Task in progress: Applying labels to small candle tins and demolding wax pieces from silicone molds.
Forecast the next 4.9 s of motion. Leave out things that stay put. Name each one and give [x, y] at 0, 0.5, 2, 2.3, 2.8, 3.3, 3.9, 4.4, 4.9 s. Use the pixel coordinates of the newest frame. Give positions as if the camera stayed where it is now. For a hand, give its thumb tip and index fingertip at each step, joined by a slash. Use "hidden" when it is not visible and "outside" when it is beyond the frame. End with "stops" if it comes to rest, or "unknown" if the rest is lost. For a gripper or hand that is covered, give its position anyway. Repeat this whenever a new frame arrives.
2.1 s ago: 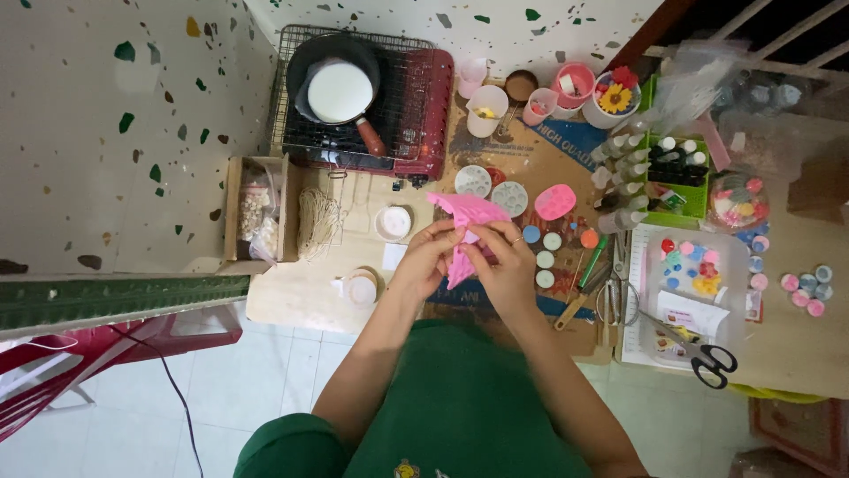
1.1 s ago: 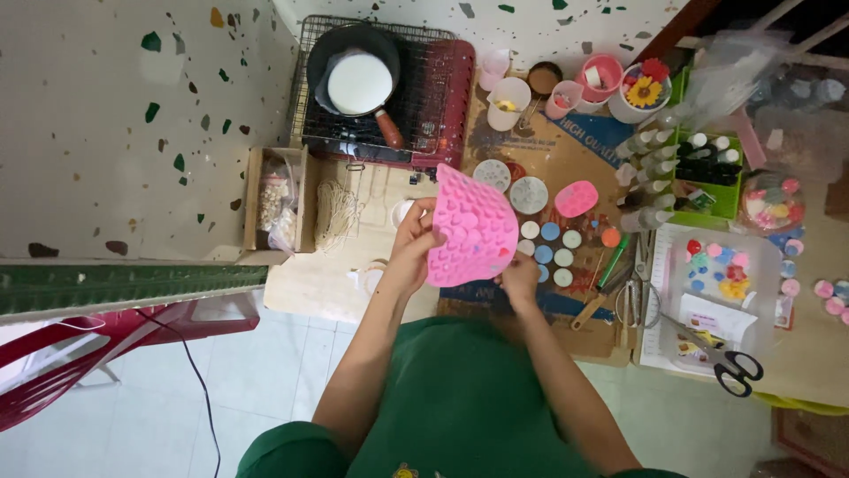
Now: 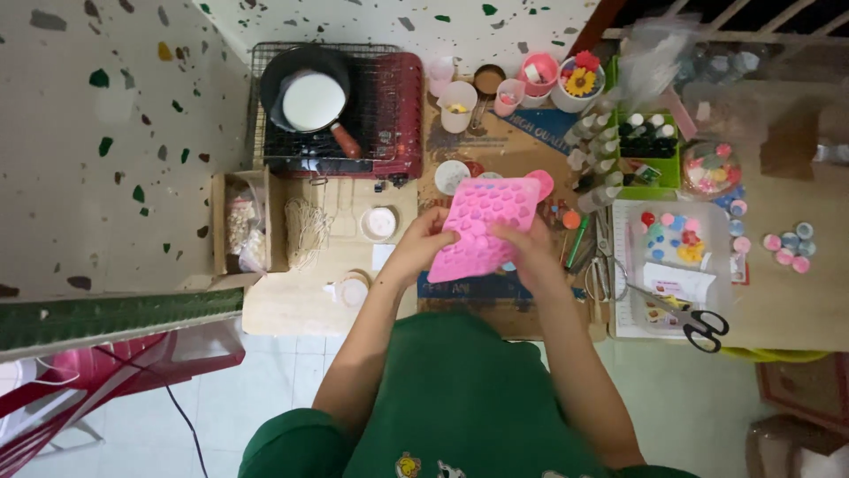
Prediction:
pink rectangular heart mold: [484, 228] [486, 242] [522, 167] [520, 136] stops
pink oval silicone mold: [541, 183] [541, 183] [541, 183] [541, 183] [521, 177] [556, 171] [584, 174] [596, 175] [585, 179]
lilac wax flower: hidden hidden hidden hidden hidden hidden [541, 198] [548, 207] [533, 221]
left hand: [461, 238]/[461, 220] [465, 262]/[457, 241] [441, 235]/[438, 202] [416, 226]/[415, 222] [434, 209]/[439, 218] [518, 195]/[514, 198] [525, 204]/[520, 171] [526, 210]/[519, 174] [524, 211]/[511, 184]
right hand: [492, 229]/[501, 208] [472, 249]/[505, 228] [521, 172]/[535, 174] [521, 165]/[532, 170] [515, 193]/[532, 182] [546, 193]/[561, 172] [516, 231]/[538, 237] [533, 214]/[536, 236] [532, 216]/[527, 224]

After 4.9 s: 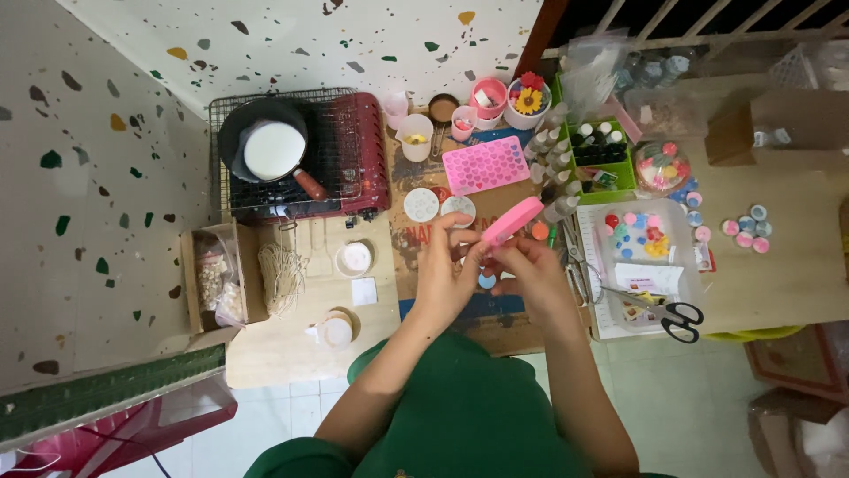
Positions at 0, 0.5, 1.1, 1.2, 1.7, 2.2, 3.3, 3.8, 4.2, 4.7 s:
pink oval silicone mold: [511, 222] [501, 223] [477, 225] [477, 221] [492, 230] [494, 244] [498, 236] [506, 223] [502, 215] [504, 216]
lilac wax flower: [495, 251] [485, 265] [522, 279] [520, 281] hidden hidden hidden hidden hidden hidden
tiny lilac wax flower: hidden hidden [458, 225] [462, 226] hidden hidden [506, 251] [544, 239] [587, 250] [552, 226]
left hand: [484, 243]/[467, 220] [473, 242]/[454, 222] [446, 234]/[451, 218] [451, 236]/[455, 221] [473, 257]/[478, 243] [475, 264]/[481, 254] [478, 242]/[481, 231] [483, 225]/[485, 218] [494, 207]/[494, 204] [550, 213]/[557, 205]
right hand: [494, 246]/[492, 254] [494, 255]/[489, 255] [528, 240]/[503, 260] [520, 244]/[499, 267] [483, 240]/[487, 268] [488, 255]/[491, 274] [509, 259]/[502, 263] [545, 246]/[538, 241] [588, 257]/[578, 258] [550, 235]/[543, 237]

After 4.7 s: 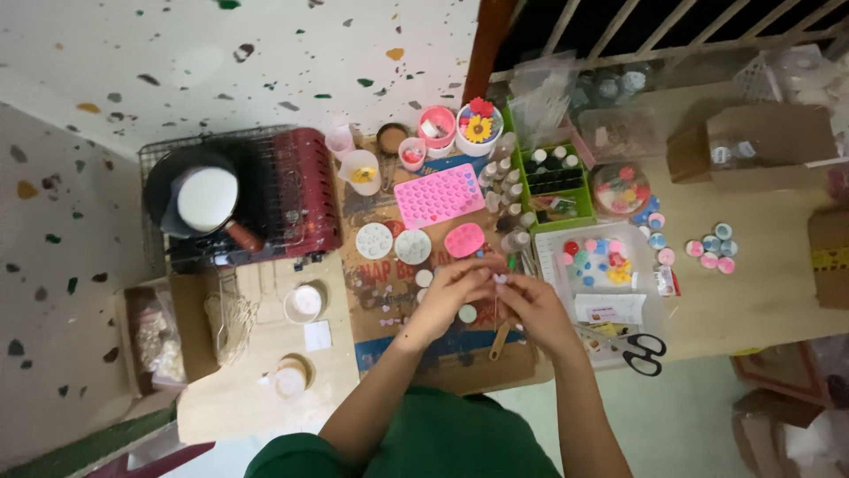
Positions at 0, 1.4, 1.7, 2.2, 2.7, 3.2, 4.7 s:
tiny lilac wax flower: [500, 279] [411, 328] hidden hidden hidden hidden hidden
left hand: [492, 272]/[501, 260] [399, 299]/[416, 295] [396, 329]/[409, 323] [359, 327]/[379, 316] [360, 322]/[385, 313] [377, 354]/[370, 344] [385, 357]/[388, 351]
right hand: [499, 289]/[492, 290] [412, 340]/[411, 330] [459, 284]/[465, 279] [424, 272]/[419, 282] [422, 309]/[428, 293] [406, 362]/[408, 345] [394, 351]/[387, 336]

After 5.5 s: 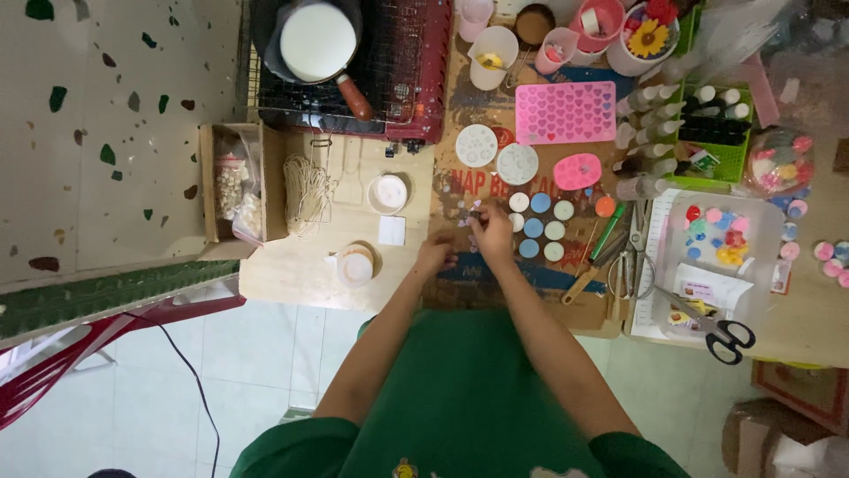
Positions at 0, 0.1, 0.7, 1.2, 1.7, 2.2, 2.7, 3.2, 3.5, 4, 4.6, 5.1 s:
white tealight candle tin: [516, 234] [516, 234] [516, 234] [516, 234] [513, 232] [526, 242] [546, 242] [557, 245] [492, 205] [443, 208] [448, 215] [454, 214]
lilac wax flower: hidden hidden [445, 238] [438, 221] [475, 217] [531, 236] [553, 241] [564, 243] [498, 201] [449, 203] [453, 211] [458, 211]
left hand: [453, 248]/[453, 236] [451, 251]/[452, 237] [443, 238]/[442, 220] [432, 226]/[430, 209] [468, 221]/[473, 202] [528, 239]/[533, 225] [509, 216]/[516, 197] [531, 235]/[558, 212] [468, 200]/[495, 182] [422, 203]/[444, 192] [424, 212]/[446, 196] [430, 210]/[457, 190]
right hand: [469, 219]/[479, 210] [465, 211]/[479, 207] [480, 219]/[483, 213] [506, 256]/[520, 237] [506, 243]/[526, 221] [517, 251]/[538, 224] [531, 256]/[563, 231] [534, 261]/[578, 235] [574, 219]/[589, 201] [480, 241]/[491, 233] [474, 238]/[485, 239] [477, 237]/[485, 243]

